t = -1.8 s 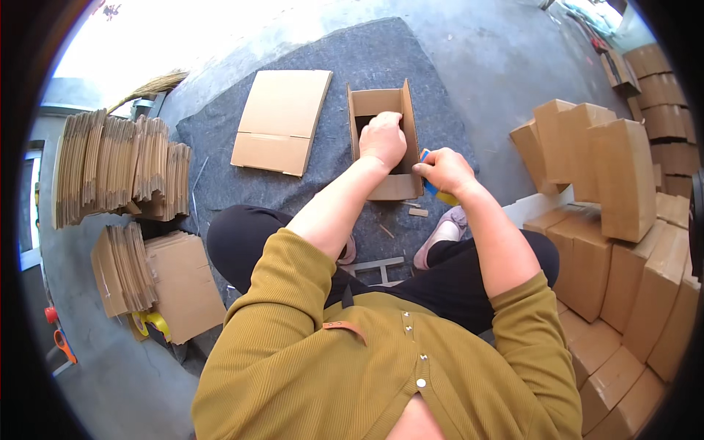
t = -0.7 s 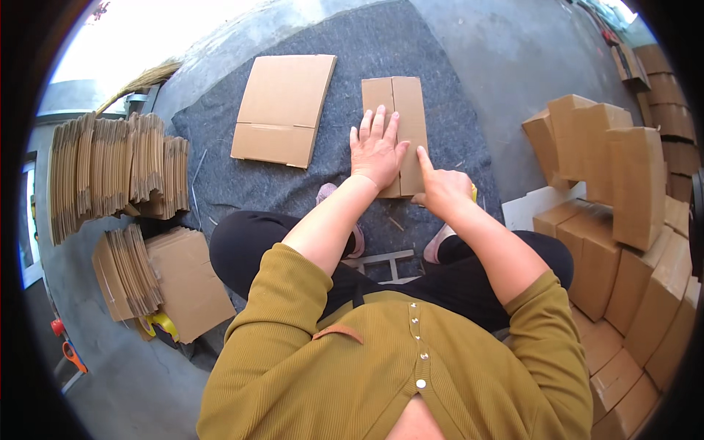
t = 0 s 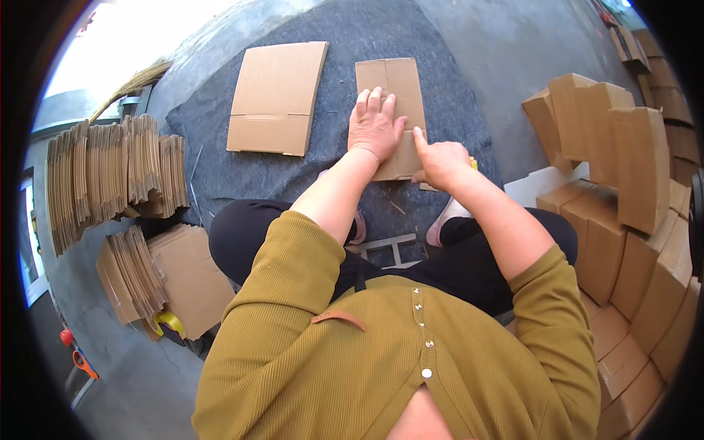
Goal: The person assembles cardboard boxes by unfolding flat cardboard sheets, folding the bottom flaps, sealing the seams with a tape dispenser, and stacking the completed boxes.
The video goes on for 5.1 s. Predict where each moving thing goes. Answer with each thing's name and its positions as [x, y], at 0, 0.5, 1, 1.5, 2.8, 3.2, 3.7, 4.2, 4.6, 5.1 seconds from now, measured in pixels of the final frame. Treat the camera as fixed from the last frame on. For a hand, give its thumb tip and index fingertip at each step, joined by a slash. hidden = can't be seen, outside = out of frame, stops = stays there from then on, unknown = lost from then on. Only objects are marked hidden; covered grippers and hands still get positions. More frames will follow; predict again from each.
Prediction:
blue and orange tape dispenser: [472, 166] [458, 124] [442, 86] [437, 94] [451, 89] [484, 69] [455, 82] [454, 80] [447, 84] [444, 85]
left hand: [402, 119]/[390, 94] [412, 181]/[403, 122] [415, 183]/[404, 129] unknown
right hand: [418, 179]/[419, 130] [423, 165]/[418, 123] [420, 73]/[420, 48] [406, 79]/[404, 63] [444, 80]/[446, 68] [509, 54]/[504, 57] [477, 65]/[474, 66] [463, 67]/[480, 79] [454, 72]/[469, 82] [452, 74]/[467, 85]

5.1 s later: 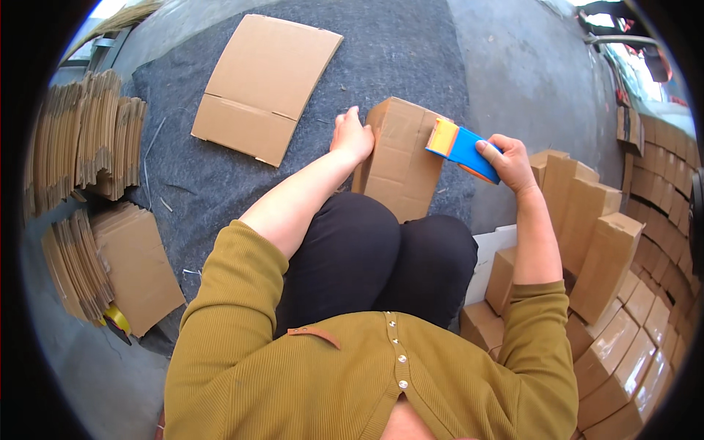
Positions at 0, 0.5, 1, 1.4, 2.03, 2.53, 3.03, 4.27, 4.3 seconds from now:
cardboard box: [403, 158] [401, 167] [404, 167] [402, 166] [401, 187] stops
blue and orange tape dispenser: [464, 150] [468, 153] [469, 155] [483, 176] [516, 233] [469, 306] [455, 260] [452, 222] [453, 221]
left hand: [374, 119]/[360, 102] [428, 118]/[417, 111] [425, 110]/[416, 109] [374, 118]/[355, 106] [505, 210]/[500, 233] [382, 327]/[414, 326] [357, 211]/[361, 216] [356, 181]/[356, 178] [357, 182]/[355, 178]
right hand: [479, 144]/[486, 157] [485, 149]/[491, 159] [473, 151]/[490, 156] [435, 161]/[440, 159] [559, 248]/[547, 231] [511, 315]/[504, 298] [463, 262]/[472, 260] [462, 222]/[470, 223] [462, 221]/[470, 221]

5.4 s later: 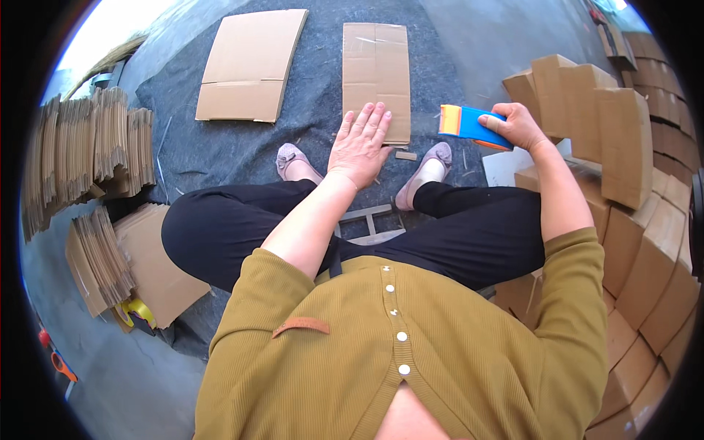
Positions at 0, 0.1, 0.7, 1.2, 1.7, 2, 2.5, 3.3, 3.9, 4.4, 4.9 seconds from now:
blue and orange tape dispenser: [475, 125] [477, 129] [422, 122] [419, 143] [406, 170] [408, 177] [392, 185] [433, 151] [496, 82] [468, 90] [464, 103]
left hand: [391, 147]/[388, 112] [391, 148]/[388, 113] [389, 154]/[386, 114] [383, 153]/[387, 110] [385, 156]/[402, 120] [389, 139]/[394, 116] [363, 45]/[353, 22] [345, 41]/[322, 50] [362, 49]/[365, 52] [412, 63]/[427, 80] [341, 80]/[343, 88]
right hand: [479, 119]/[490, 126] [484, 123]/[496, 130] [421, 112]/[439, 113] [416, 136]/[424, 117] [405, 155]/[412, 141] [400, 158]/[412, 150] [385, 169]/[402, 161] [434, 129]/[441, 125] [509, 70]/[509, 71] [492, 77]/[485, 74] [471, 91]/[480, 102]

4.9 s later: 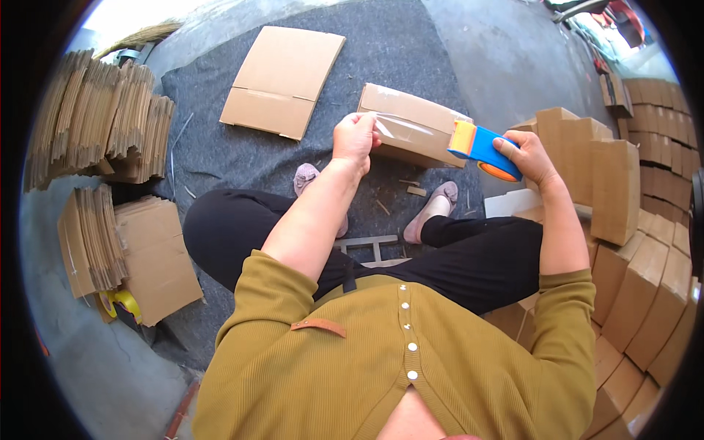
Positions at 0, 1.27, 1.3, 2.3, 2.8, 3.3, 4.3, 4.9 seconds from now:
blue and orange tape dispenser: [484, 150] [447, 125] [447, 125] [436, 125] [436, 127] [469, 141] [450, 190] [456, 158]
left hand: [381, 113]/[381, 120] [351, 92]/[348, 100] [351, 92]/[348, 99] [351, 113]/[330, 113] [393, 118]/[375, 94] [409, 149]/[397, 109] [399, 150]/[389, 110] [468, 155]/[460, 114]
right hand: [492, 140]/[496, 150] [453, 117]/[464, 122] [453, 117]/[463, 123] [437, 117]/[460, 124] [435, 118]/[458, 123] [473, 135]/[488, 144] [455, 158]/[457, 139] [456, 160]/[464, 136]

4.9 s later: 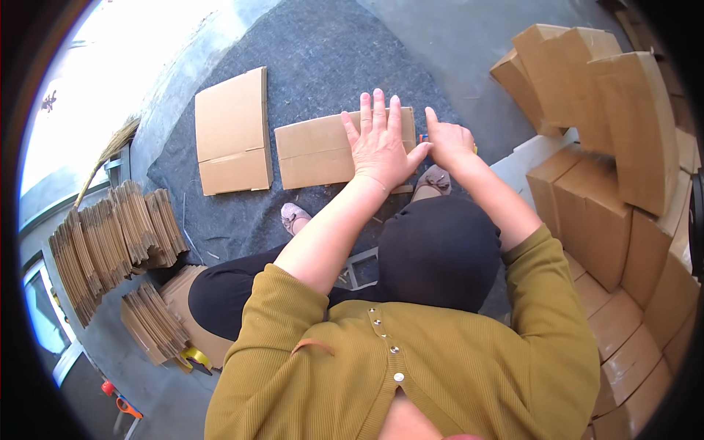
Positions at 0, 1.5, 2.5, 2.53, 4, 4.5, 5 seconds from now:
blue and orange tape dispenser: [429, 140] [427, 162] [637, 297] [637, 290] [612, 106] [517, 122] [528, 129]
stack of flat cardboard sheets: [233, 131] [233, 131] [233, 131] [233, 131] [214, 149] [211, 139] [226, 151]
left hand: [427, 144]/[397, 99] [308, 157]/[279, 145] unknown
right hand: [429, 144]/[430, 110] [417, 136]/[418, 126] [660, 306]/[669, 297] [660, 298]/[670, 287] [640, 120]/[634, 138] [565, 93]/[526, 74] [590, 115]/[544, 79]

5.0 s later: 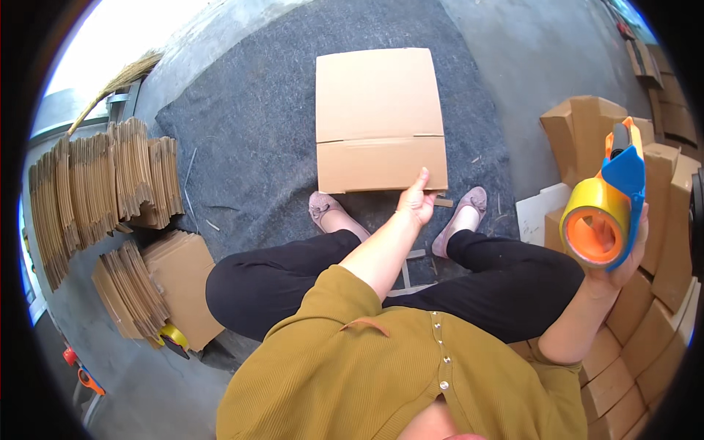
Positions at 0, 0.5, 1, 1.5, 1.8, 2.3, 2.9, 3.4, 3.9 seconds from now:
blue and orange tape dispenser: [607, 203] [619, 206] [606, 177] [600, 157] [588, 142] [482, 221] [489, 219] [489, 251] [484, 244]
stack of flat cardboard sheets: [381, 120] [452, 353] stops
folding cardboard box blank: hidden hidden [411, 140] [421, 133] [433, 171] [437, 191] [457, 193] [431, 181] [433, 182]
left hand: [426, 167]/[426, 163] [377, 191]/[357, 183] [358, 190]/[360, 192] [371, 175]/[353, 174] [395, 217]/[384, 187] [440, 267]/[425, 224] [454, 201]/[447, 192] [398, 126]/[388, 127] [431, 218]/[430, 190]
right hand: [646, 211]/[630, 177] [650, 211]/[639, 221] [641, 182]/[629, 159] [637, 163]/[625, 144] [625, 149]/[616, 125] [456, 194]/[482, 203] [470, 196]/[476, 189] [475, 237]/[478, 227] [456, 226]/[467, 220]

